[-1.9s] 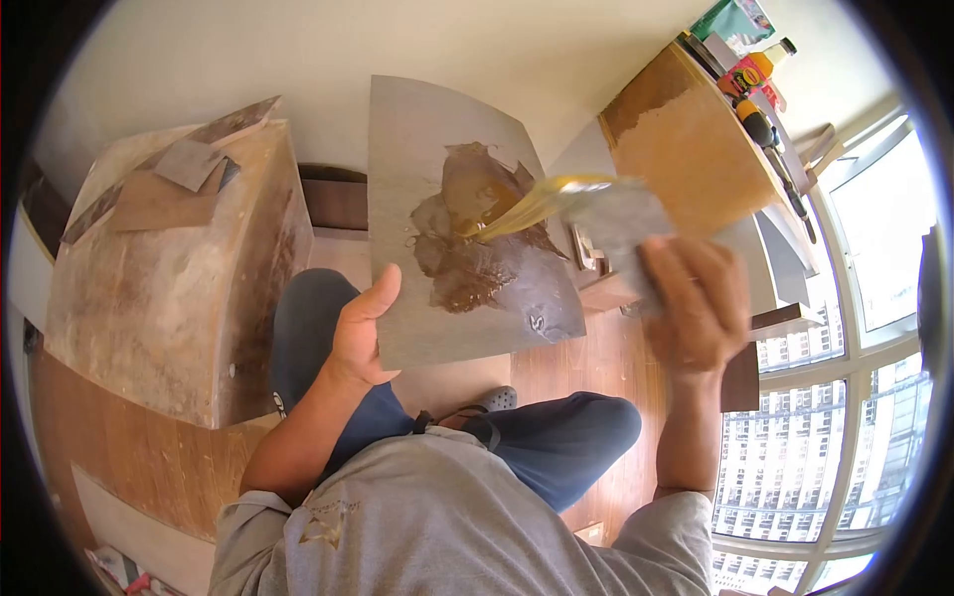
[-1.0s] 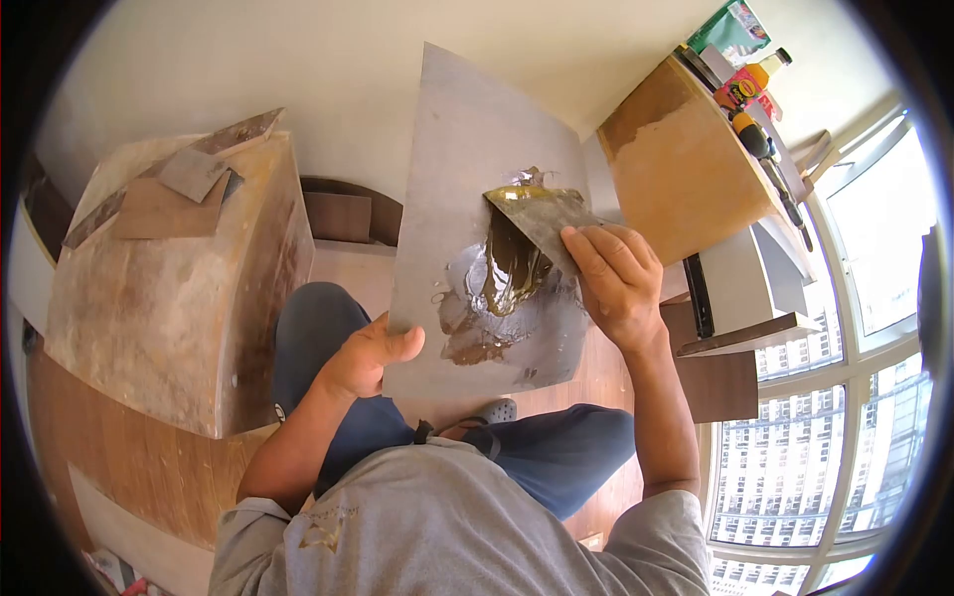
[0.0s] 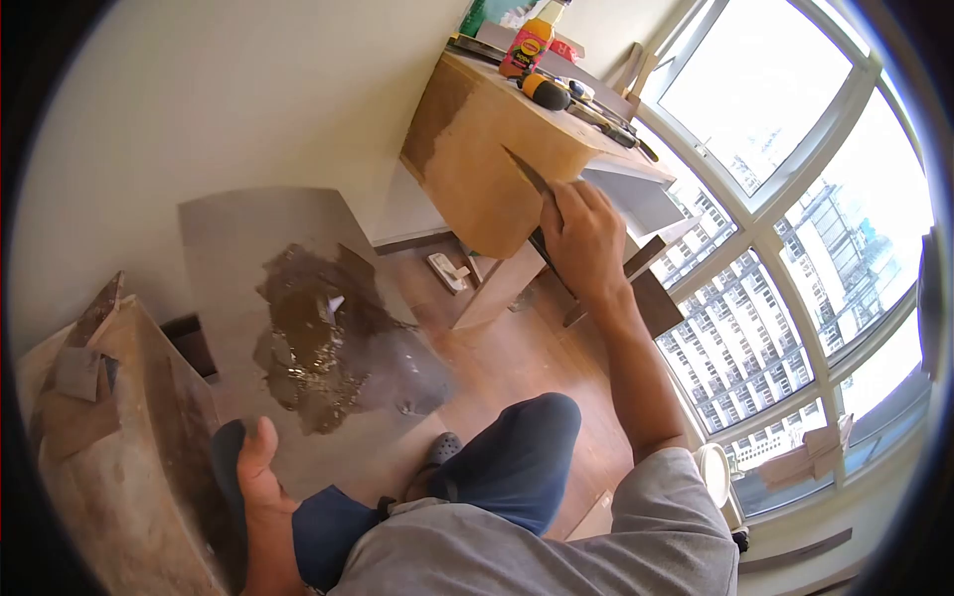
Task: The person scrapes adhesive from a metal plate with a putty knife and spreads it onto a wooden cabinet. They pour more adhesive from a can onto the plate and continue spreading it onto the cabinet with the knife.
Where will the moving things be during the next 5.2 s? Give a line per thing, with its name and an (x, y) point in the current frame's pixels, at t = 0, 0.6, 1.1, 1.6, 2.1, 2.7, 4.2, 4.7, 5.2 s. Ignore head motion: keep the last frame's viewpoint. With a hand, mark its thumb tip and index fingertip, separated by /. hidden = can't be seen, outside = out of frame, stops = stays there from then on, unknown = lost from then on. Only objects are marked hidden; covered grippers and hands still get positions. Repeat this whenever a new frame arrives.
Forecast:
gray metal plate with adhesive: (307, 325) (279, 314) stops
dark flat putty knife: (537, 182) (550, 168) (544, 159) (543, 169) (581, 190) (583, 187) (568, 199) (555, 199) (542, 228)
left hand: (261, 418)/(280, 380) (227, 406)/(246, 373) (228, 405)/(249, 368) (231, 400)/(249, 363) unknown
right hand: (553, 195)/(553, 185) (565, 171)/(575, 173) (560, 160)/(568, 170) (558, 179)/(563, 189) (589, 202)/(591, 211) (601, 199)/(599, 203) (586, 213)/(577, 219) (568, 215)/(565, 212) (556, 242)/(553, 235)

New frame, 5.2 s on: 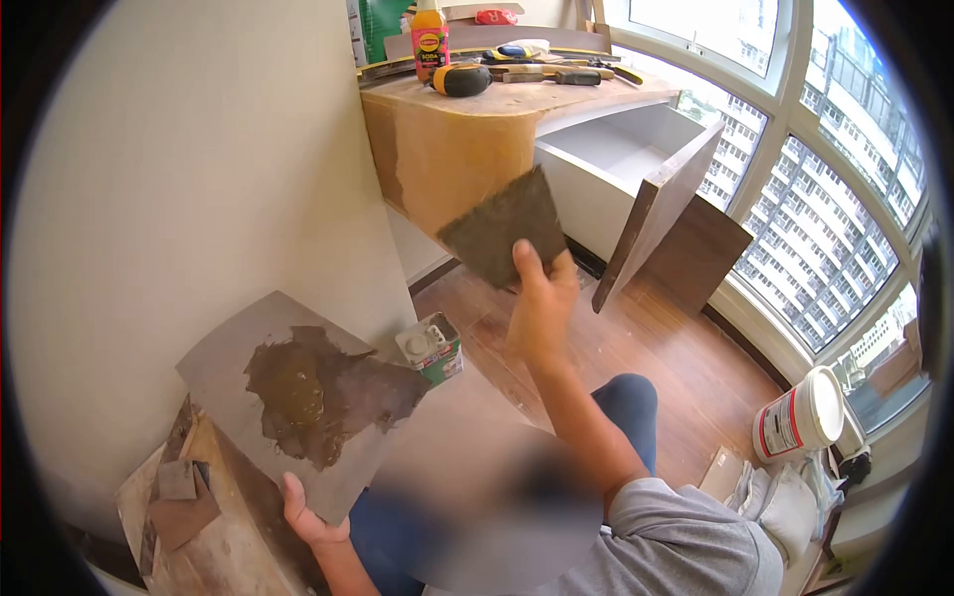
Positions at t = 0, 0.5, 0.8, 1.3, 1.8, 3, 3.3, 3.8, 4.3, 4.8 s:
dark flat putty knife: (507, 228) (491, 213) (447, 246) (473, 174) (371, 108) (386, 123) (360, 103) (427, 87) (451, 170) (460, 184)
right hand: (525, 239)/(527, 228) (504, 229)/(505, 226) (466, 251)/(476, 243) (481, 155)/(495, 145) (354, 93)/(360, 84) (351, 111)/(355, 93) (336, 89)/(353, 69) (407, 75)/(442, 54) (458, 155)/(486, 155) (470, 173)/(492, 177)

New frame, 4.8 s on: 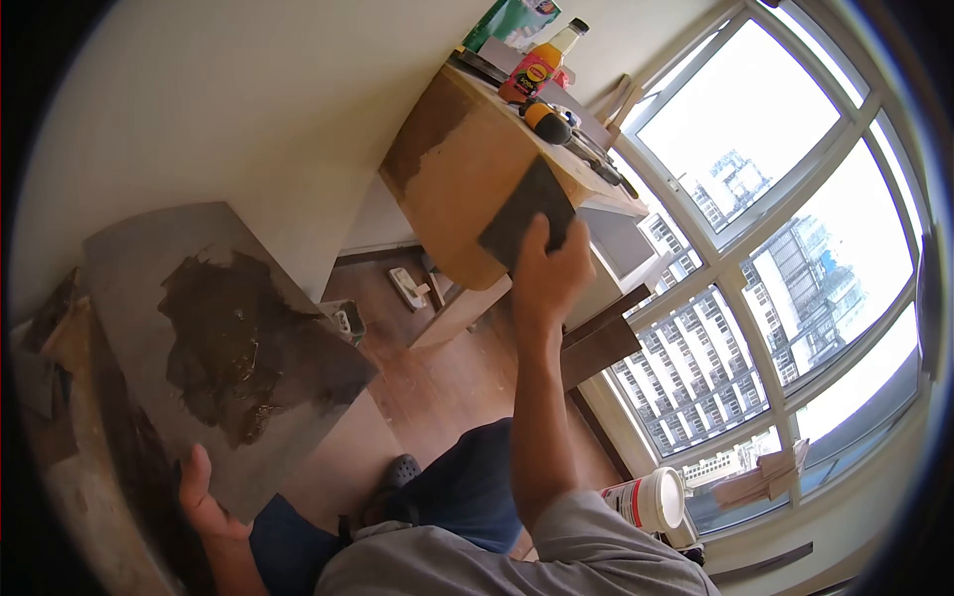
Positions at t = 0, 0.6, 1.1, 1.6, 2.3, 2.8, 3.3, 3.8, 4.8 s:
dark flat putty knife: (529, 216) (554, 234) (528, 212) (554, 237) (551, 238) (532, 248) (542, 241) (518, 260) (468, 309)
left hand: (189, 443)/(202, 403) (189, 444)/(203, 404) (195, 443)/(208, 400) (194, 438)/(203, 395) (197, 433)/(210, 395) (199, 433)/(209, 393) (203, 432)/(213, 391) stops
right hand: (548, 214)/(557, 226) (573, 239)/(576, 250) (544, 217)/(551, 232) (572, 246)/(567, 255) (568, 249)/(563, 263) (551, 265)/(543, 258) (557, 261)/(547, 262) (535, 282)/(523, 277) (490, 320)/(475, 316)

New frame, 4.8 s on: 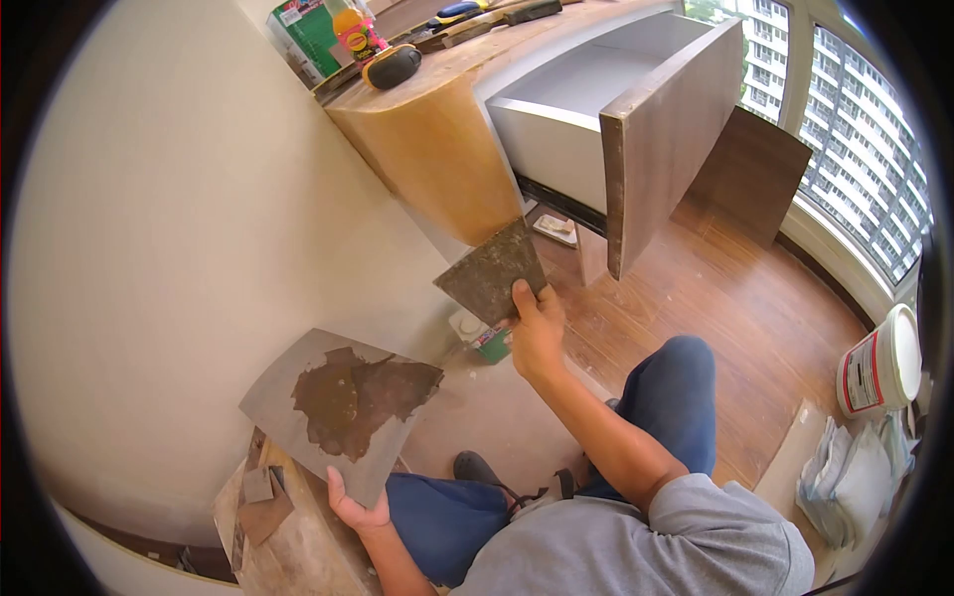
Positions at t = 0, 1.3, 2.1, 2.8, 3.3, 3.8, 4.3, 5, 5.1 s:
gray metal plate with adhesive: (341, 408) (339, 409) (342, 406) (343, 407) (329, 408) (306, 432) (320, 436) (331, 435) (337, 436)
dark flat putty knife: (493, 273) (487, 258) (514, 261) (493, 263) (467, 324) (347, 403) (350, 410) (343, 396) (330, 388)
left hand: (328, 467)/(331, 438) (327, 469)/(331, 441) (326, 467)/(332, 439) (329, 466)/(333, 438) (319, 477)/(327, 448) (314, 489)/(325, 453) (315, 476)/(330, 445) (326, 462)/(341, 437) (330, 457)/(344, 435)
right hand: (519, 269)/(513, 270) (504, 258)/(503, 271) (537, 267)/(531, 259) (519, 264)/(511, 268) (485, 313)/(484, 313) (378, 396)/(357, 395) (374, 401)/(352, 406) (347, 378)/(337, 380) (333, 375)/(329, 374)

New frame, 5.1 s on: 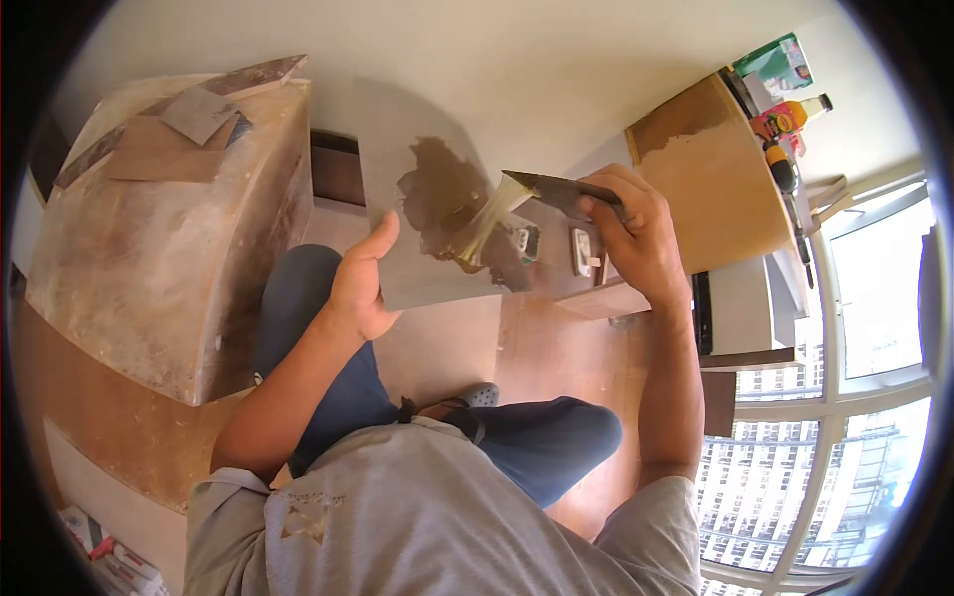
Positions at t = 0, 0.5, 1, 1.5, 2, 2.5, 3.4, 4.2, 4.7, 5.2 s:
gray metal plate with adhesive: (432, 201) (424, 201) (429, 190) (407, 223) (402, 210) (400, 206) stops
dark flat putty knife: (556, 194) (495, 240) (481, 265) (639, 169) (624, 131) (615, 112) (614, 119) (610, 122) (612, 134) (610, 131)
left hand: (394, 207)/(435, 208) (368, 202)/(418, 199) (363, 202)/(415, 200) (373, 213)/(399, 207) (360, 213)/(390, 213) (358, 216)/(386, 216) stops
right hand: (590, 202)/(582, 192) (529, 223)/(516, 209) (523, 264)/(506, 253) (659, 163)/(655, 160) (649, 102)/(651, 109) (626, 100)/(630, 106) (620, 102)/(623, 107) (620, 104)/(623, 108) (620, 117)/(625, 122) (622, 117)/(625, 121)

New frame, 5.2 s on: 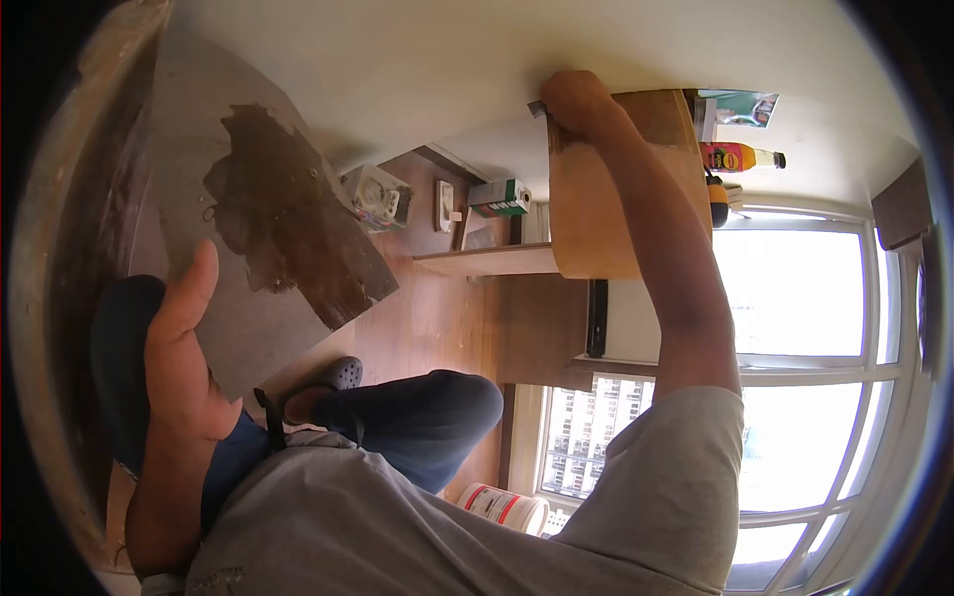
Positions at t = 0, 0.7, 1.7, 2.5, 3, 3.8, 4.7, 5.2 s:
gray metal plate with adhesive: (259, 213) (265, 219) (276, 222) (275, 224) (272, 219) hidden (280, 223) (284, 225)
dark flat putty knife: (537, 107) (550, 132) (551, 169) (553, 177) (560, 177) (551, 138) (565, 154) (580, 246)
right hand: (557, 97)/(557, 101) (566, 121)/(570, 121) (575, 175)/(575, 173) (577, 181)/(573, 180) (545, 191)/(546, 191) (558, 138)/(561, 139) (583, 167)/(584, 165) (594, 273)/(583, 255)

